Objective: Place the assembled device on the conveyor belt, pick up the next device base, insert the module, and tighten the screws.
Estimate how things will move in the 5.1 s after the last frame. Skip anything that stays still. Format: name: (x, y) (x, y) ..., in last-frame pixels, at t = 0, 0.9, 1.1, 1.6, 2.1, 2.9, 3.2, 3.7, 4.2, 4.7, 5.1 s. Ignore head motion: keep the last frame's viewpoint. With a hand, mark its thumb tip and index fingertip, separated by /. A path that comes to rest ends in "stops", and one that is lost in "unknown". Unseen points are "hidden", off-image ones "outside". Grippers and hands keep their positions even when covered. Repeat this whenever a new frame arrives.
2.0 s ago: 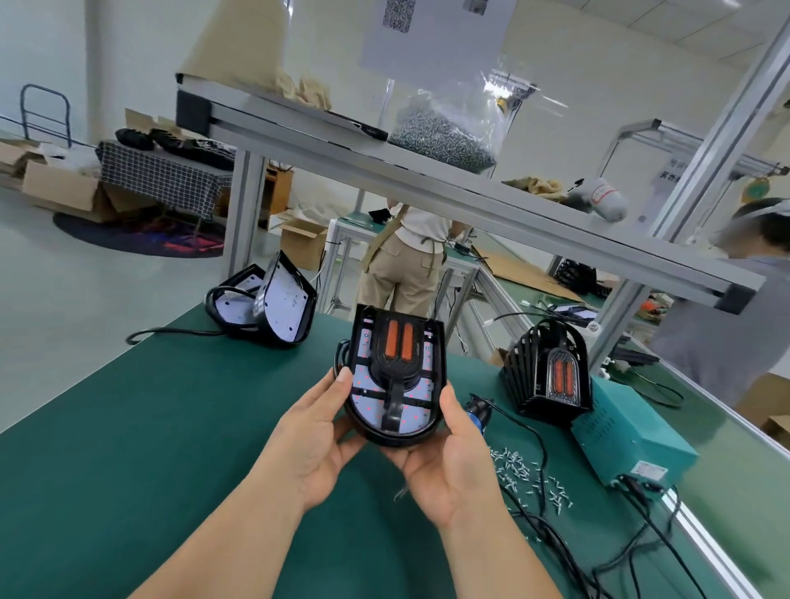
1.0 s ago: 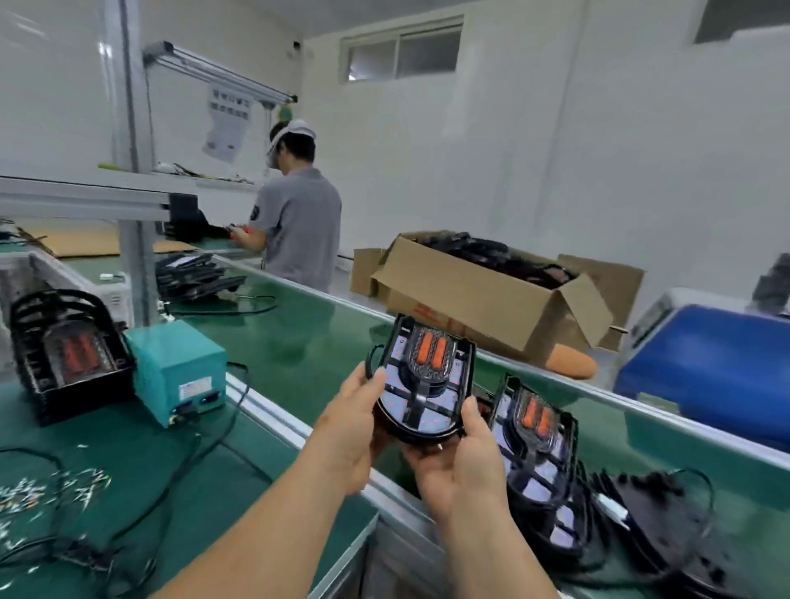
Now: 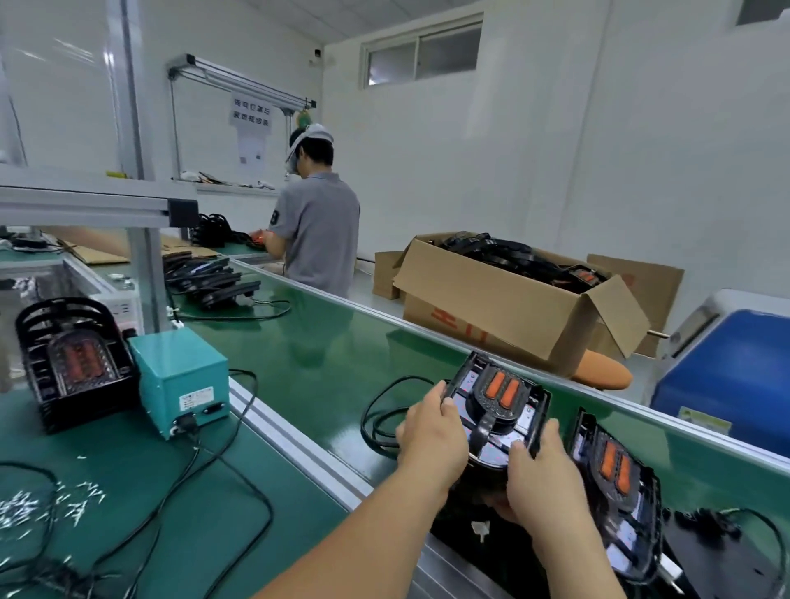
left hand: (442, 394)/(441, 374) (434, 383)/(414, 361) (362, 379)/(345, 357) (40, 407)/(32, 391) outside outside outside outside outside outside outside
right hand: (521, 439)/(554, 415) (518, 419)/(545, 388) (470, 398)/(490, 365) (145, 399)/(172, 353) outside outside outside outside outside outside outside

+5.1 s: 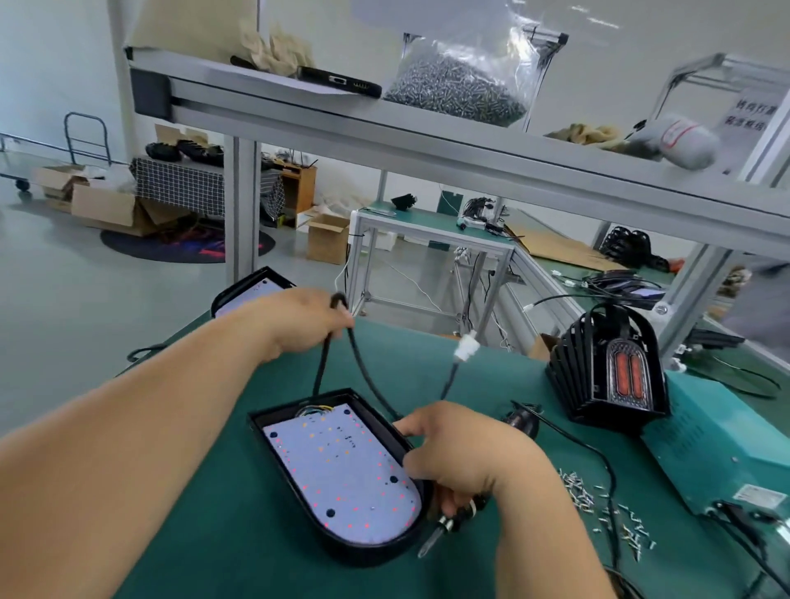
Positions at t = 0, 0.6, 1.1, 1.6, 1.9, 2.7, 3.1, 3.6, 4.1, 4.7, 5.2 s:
black device base with white LED board and cable: (342, 473) (331, 472) (367, 504) (368, 520) (371, 521) (368, 512) (368, 509) (371, 510) (362, 476) (336, 484) (342, 480)
black insert module with orange strips: (627, 367) (627, 367) (627, 367) (627, 367) (627, 367) (625, 358) (624, 362) (632, 352) (416, 366) (348, 462) (352, 453)
left hand: (351, 309)/(345, 330) (309, 397)/(272, 382) (341, 453)/(364, 406) (340, 446)/(355, 442) (346, 412)/(372, 439) (331, 390)/(369, 416) (331, 388)/(373, 433) (340, 394)/(377, 425) (317, 379)/(351, 402) (313, 376)/(355, 403) (313, 371)/(352, 394)
right hand: (409, 462)/(374, 449) (380, 425)/(391, 406) (436, 389)/(433, 404) (438, 385)/(441, 423) (490, 350)/(475, 386) (625, 366)/(637, 382) (596, 380)/(643, 381) (604, 369)/(658, 376) (430, 426)/(436, 383) (386, 406)/(314, 398) (378, 388)/(349, 344)

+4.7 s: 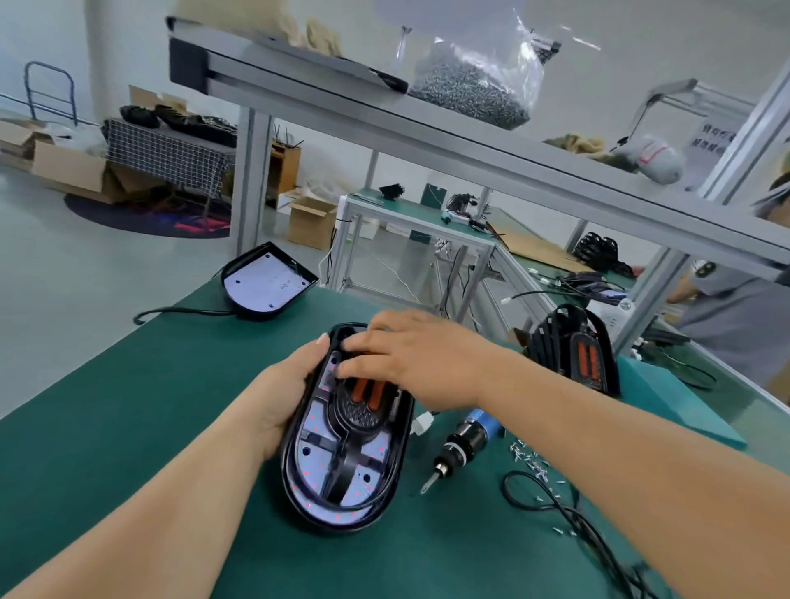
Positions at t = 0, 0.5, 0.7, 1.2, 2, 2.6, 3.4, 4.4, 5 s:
black device base with white LED board and cable: (347, 435) (352, 432) (353, 431) (365, 433) (377, 413) (371, 377) (379, 415) (444, 471) (461, 476)
black insert module with orange strips: (355, 417) (359, 411) (360, 414) (368, 420) (380, 399) (372, 363) (383, 399) (454, 455) (479, 448)
blue and black electric screwdriver: (472, 435) (472, 435) (472, 435) (472, 435) (472, 435) (472, 435) (477, 426) (653, 461) (699, 485)
left hand: (328, 340)/(367, 365) (330, 335)/(362, 359) (333, 336)/(363, 356) (334, 338)/(357, 341) (358, 335)/(369, 358) (373, 378)/(377, 368) (381, 418)/(370, 391) (447, 463)/(403, 380) (506, 438)/(509, 451)
right hand: (395, 368)/(331, 359) (388, 353)/(363, 313) (332, 358)/(350, 344) (346, 364)/(339, 353) (431, 346)/(406, 374) (377, 383)/(389, 351) (453, 415)/(486, 416) (649, 421)/(639, 416) (686, 446)/(678, 451)

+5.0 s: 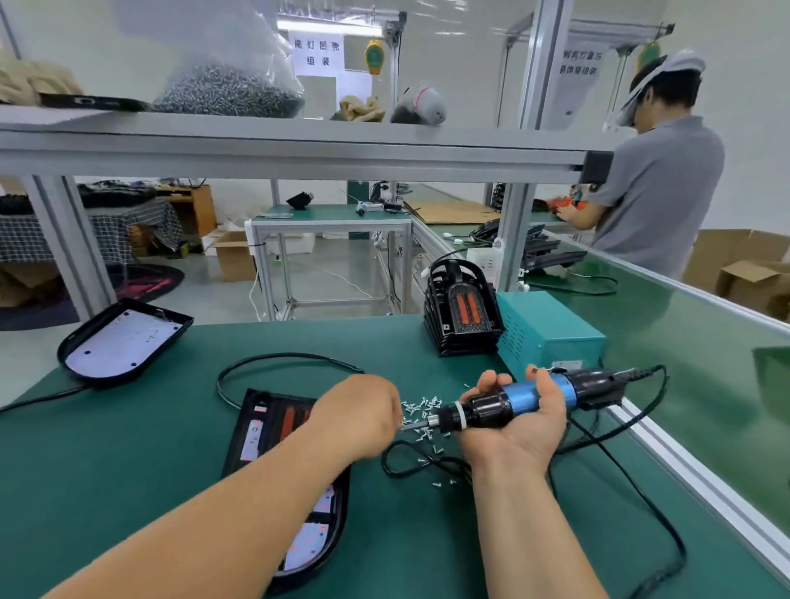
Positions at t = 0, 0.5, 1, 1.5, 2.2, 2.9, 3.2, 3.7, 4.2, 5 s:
black device base with white LED board and cable: (284, 484) (284, 484) (284, 484) (284, 484) (284, 484) (284, 484) (284, 484) (284, 484) (305, 478) (318, 458)
black insert module with orange strips: (286, 438) (286, 438) (286, 438) (286, 438) (286, 438) (286, 438) (286, 438) (286, 438) (306, 457) (326, 439)
blue and black electric screwdriver: (525, 398) (536, 402) (539, 399) (543, 400) (549, 357) (548, 351) (545, 359) (546, 380) (505, 374) (525, 364)
small silver screw: hidden (407, 425) (410, 410) (410, 411) (409, 412) (405, 396) (395, 395) (400, 393) (360, 412) (373, 392)
left hand: (378, 414)/(386, 425) (404, 420)/(392, 421) (404, 403)/(408, 412) (409, 408)/(413, 415) (411, 410)/(415, 420) (412, 395)/(416, 400) (400, 394)/(403, 399) (440, 406)/(442, 415) (311, 461)/(315, 451) (333, 451)/(315, 381)
right hand: (527, 362)/(522, 370) (536, 368)/(528, 378) (543, 362)/(539, 364) (544, 361)/(536, 378) (583, 337)/(548, 326) (562, 323)/(549, 303) (517, 322)/(533, 300) (553, 332)/(563, 344) (492, 330)/(509, 335) (503, 318)/(523, 314)

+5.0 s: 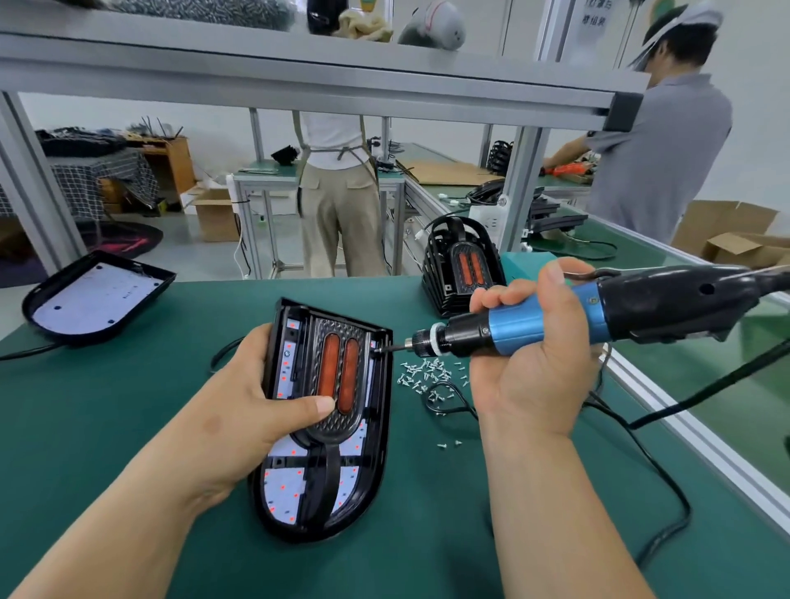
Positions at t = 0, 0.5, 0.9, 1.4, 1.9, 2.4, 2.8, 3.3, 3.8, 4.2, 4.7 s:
black device base with white LED board and cable: (325, 420) (327, 419) (327, 419) (327, 419) (330, 419) (331, 418) (331, 419) (327, 433) (328, 435) (329, 435) (319, 443)
black insert module with orange strips: (332, 399) (336, 397) (336, 398) (336, 397) (340, 398) (339, 398) (341, 398) (337, 410) (338, 412) (339, 412) (321, 421)
blue and black electric screwdriver: (562, 319) (557, 316) (563, 313) (564, 311) (564, 310) (568, 310) (561, 309) (553, 309) (540, 310) (540, 310) (467, 298)
small silver screw: (383, 350) (382, 351) (384, 350) (384, 348) (387, 350) (387, 348) (388, 350) (389, 358) (384, 372) (385, 371) (349, 384)
left hand: (337, 412)/(316, 338) (335, 414)/(316, 342) (337, 412)/(318, 337) (332, 411)/(319, 339) (336, 412)/(323, 340) (334, 411)/(322, 339) (336, 409)/(324, 336) (333, 417)/(330, 359) (333, 414)/(334, 361) (343, 428)/(334, 361) (313, 424)/(323, 402)
right hand: (532, 269)/(553, 266) (528, 267)/(546, 263) (531, 266)/(550, 263) (534, 263)/(554, 258) (528, 263)/(547, 257) (535, 263)/(555, 256) (529, 265)/(548, 258) (517, 266)/(539, 262) (504, 267)/(521, 267) (507, 266)/(522, 265) (420, 272)/(438, 274)

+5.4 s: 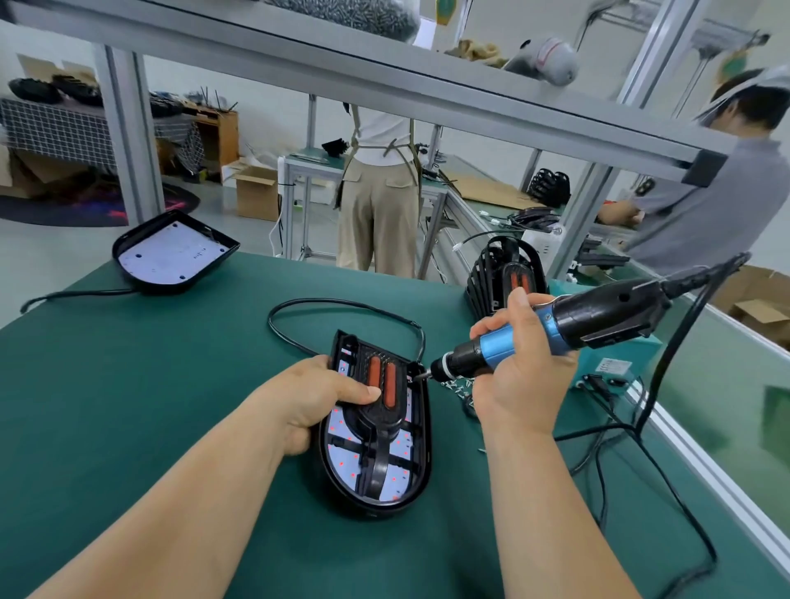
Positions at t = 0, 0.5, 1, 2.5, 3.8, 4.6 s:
black device base with white LED board and cable: (374, 424) (377, 423) (376, 421) (392, 405) stops
black insert module with orange strips: (378, 405) (381, 405) (382, 404) (423, 399) stops
blue and black electric screwdriver: (537, 331) (535, 331) (527, 322) (581, 393) (548, 376) (549, 373)
left hand: (371, 404)/(379, 388) (370, 404)/(376, 388) (371, 402)/(378, 387) (478, 449)/(475, 441) (407, 354)/(421, 332) (410, 355)/(416, 341)
right hand: (512, 296)/(523, 306) (506, 296)/(520, 308) (497, 288)/(510, 298) (608, 355)/(594, 370) (576, 336)/(561, 347) (579, 333)/(564, 342)

